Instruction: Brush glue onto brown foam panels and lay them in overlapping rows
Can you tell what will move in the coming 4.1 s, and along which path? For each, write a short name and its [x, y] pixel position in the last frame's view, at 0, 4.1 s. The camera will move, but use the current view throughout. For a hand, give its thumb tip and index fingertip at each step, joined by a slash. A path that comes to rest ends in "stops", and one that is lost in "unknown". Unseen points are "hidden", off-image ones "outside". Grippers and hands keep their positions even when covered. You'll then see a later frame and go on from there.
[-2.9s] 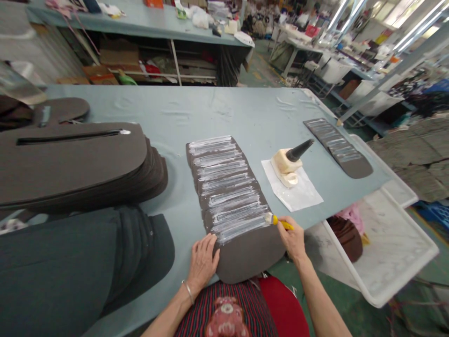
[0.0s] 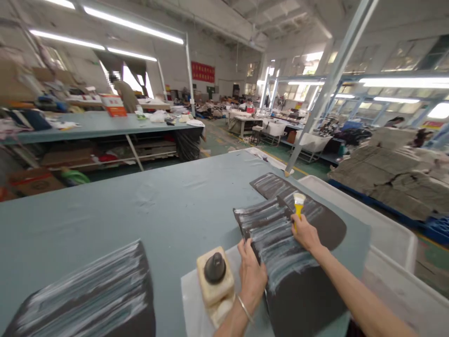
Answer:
yellow glue brush: [299, 206] [385, 219]
bunch of glue-streaked brown foam panels: [291, 262] [242, 211]
bunch of glue-streaked brown foam panels: [88, 300] [353, 240]
left hand: [258, 266]/[252, 241] [347, 250]/[333, 243]
right hand: [295, 226]/[293, 221] [379, 232]/[373, 227]

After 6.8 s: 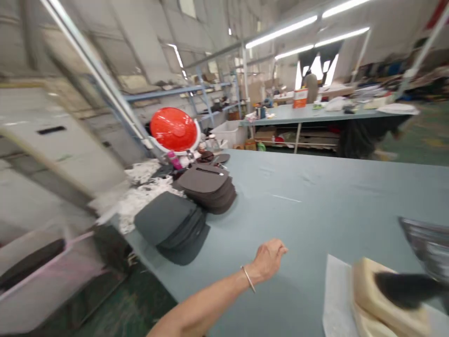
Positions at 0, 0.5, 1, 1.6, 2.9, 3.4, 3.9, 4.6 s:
yellow glue brush: hidden hidden [237, 312] outside hidden [189, 176] [180, 158] [202, 183]
dark green fabric piece: [163, 215] [148, 213] [197, 231] [240, 248] [255, 248] stops
left hand: [283, 247]/[284, 252] [168, 218]/[168, 216] [215, 226]/[218, 226] [233, 271]/[238, 257] [218, 288]/[215, 295] [183, 217]/[186, 209] [179, 187]/[181, 181] [179, 183]/[183, 180]

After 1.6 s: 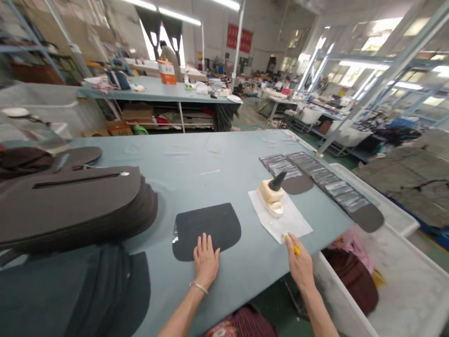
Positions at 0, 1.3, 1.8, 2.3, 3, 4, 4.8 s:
yellow glue brush: [292, 244] hidden [88, 187] outside [122, 190] outside [130, 173]
dark green fabric piece: [206, 230] [214, 222] stops
left hand: [216, 249]/[212, 236] [214, 272]/[214, 280] [114, 261]/[112, 245] [34, 233]/[28, 219] [29, 226]/[39, 213] outside/[11, 207] [31, 199]/[43, 203]

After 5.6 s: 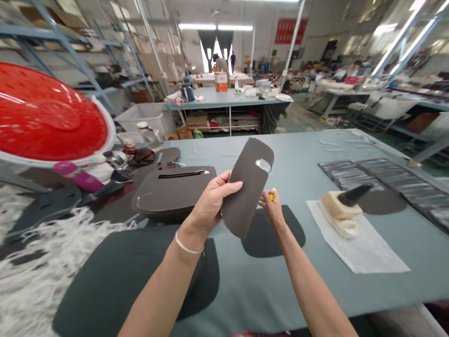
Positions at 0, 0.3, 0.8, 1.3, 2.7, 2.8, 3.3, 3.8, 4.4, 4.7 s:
yellow glue brush: [272, 196] [307, 209] [307, 214] [304, 209] [302, 211] [302, 210] [304, 207] [301, 216] [221, 230] [255, 228]
brown slotted foam panel: [247, 187] [265, 212] [273, 233] [272, 230] [271, 227] [270, 227] [270, 227] [274, 225] stops
dark green fabric piece: [116, 279] [116, 279] [116, 279] [116, 279] [116, 279] [116, 279] [116, 279] [142, 270] [166, 275] [208, 257]
left hand: [244, 184]/[248, 175] [244, 207]/[243, 200] [249, 233]/[242, 227] [247, 230]/[244, 223] [244, 225]/[241, 218] [244, 225]/[241, 218] [245, 225]/[241, 218] [181, 253]/[174, 251] [153, 260]/[124, 265] [195, 249]/[187, 249]
right hand: [265, 192]/[267, 194] [299, 208]/[302, 208] [301, 219]/[300, 218] [300, 218]/[297, 215] [295, 216]/[296, 215] [295, 216]/[296, 215] [296, 216]/[297, 214] [289, 223]/[294, 223] [215, 247]/[216, 245] [250, 241]/[249, 239]

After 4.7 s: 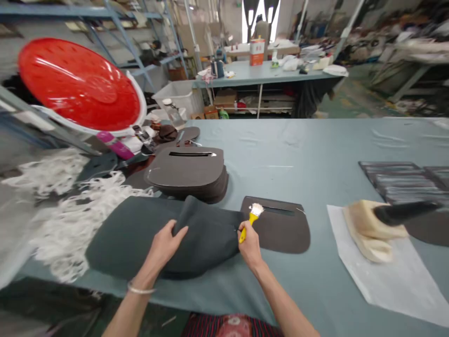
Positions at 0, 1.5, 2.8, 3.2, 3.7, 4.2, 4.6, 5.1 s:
yellow glue brush: [250, 222] [319, 225] hidden [124, 153] [129, 157] [198, 138] [212, 163] [125, 179]
dark green fabric piece: [203, 236] [271, 242] [291, 198] stops
left hand: [185, 227]/[180, 225] [245, 219]/[241, 215] [182, 178]/[175, 165] [170, 180]/[163, 168] [173, 180]/[169, 167] [172, 179]/[168, 167] [173, 179]/[170, 168] [131, 153]/[146, 155]
right hand: [241, 233]/[241, 232] [303, 227]/[306, 226] unknown

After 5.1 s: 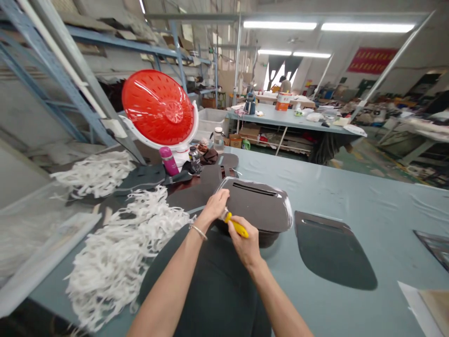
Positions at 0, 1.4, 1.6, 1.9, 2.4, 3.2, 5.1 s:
yellow glue brush: [234, 224] [292, 196] [302, 207] [310, 210] [350, 235] [382, 297] [336, 235]
brown slotted foam panel: [255, 205] [255, 205] [250, 205] [248, 203] [297, 231] [330, 252] hidden
brown slotted foam panel: hidden hidden hidden hidden hidden [344, 279] [286, 211]
left hand: [227, 190]/[232, 191] [240, 207]/[241, 199] [246, 207]/[250, 205] [283, 199]/[277, 200] [349, 247]/[341, 233] [359, 252]/[340, 236] unknown
right hand: [236, 227]/[232, 224] [291, 192]/[290, 194] [300, 203]/[299, 201] [302, 210]/[299, 203] [343, 231]/[337, 230] [363, 300]/[364, 292] [340, 254]/[329, 241]

